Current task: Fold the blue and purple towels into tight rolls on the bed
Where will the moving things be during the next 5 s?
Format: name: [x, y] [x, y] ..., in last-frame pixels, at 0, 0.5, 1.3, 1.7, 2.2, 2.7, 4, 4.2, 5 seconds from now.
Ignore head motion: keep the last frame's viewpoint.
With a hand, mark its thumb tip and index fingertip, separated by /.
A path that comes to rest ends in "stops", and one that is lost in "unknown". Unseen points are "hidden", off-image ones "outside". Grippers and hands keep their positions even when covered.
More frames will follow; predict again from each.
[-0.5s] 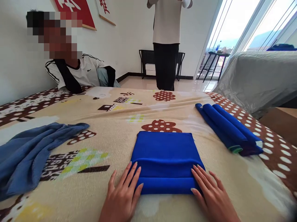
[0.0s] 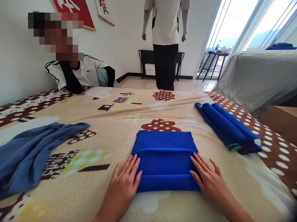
bright blue towel: [166, 161] [165, 161] [165, 162] [165, 167] [164, 165] [163, 164] [163, 167] stops
left hand: [140, 173]/[144, 157] [145, 157]/[147, 143] [127, 186]/[139, 176] [154, 187]/[163, 171] [156, 172]/[162, 159] [141, 154]/[145, 143] [160, 186]/[166, 168] [148, 188]/[151, 166] [124, 187]/[137, 175]
right hand: [190, 173]/[187, 157] [183, 160]/[179, 147] [208, 185]/[197, 174] [183, 185]/[174, 169] [172, 175]/[167, 160] [186, 157]/[182, 144] [170, 187]/[166, 169] [183, 187]/[182, 166] [204, 186]/[194, 174]

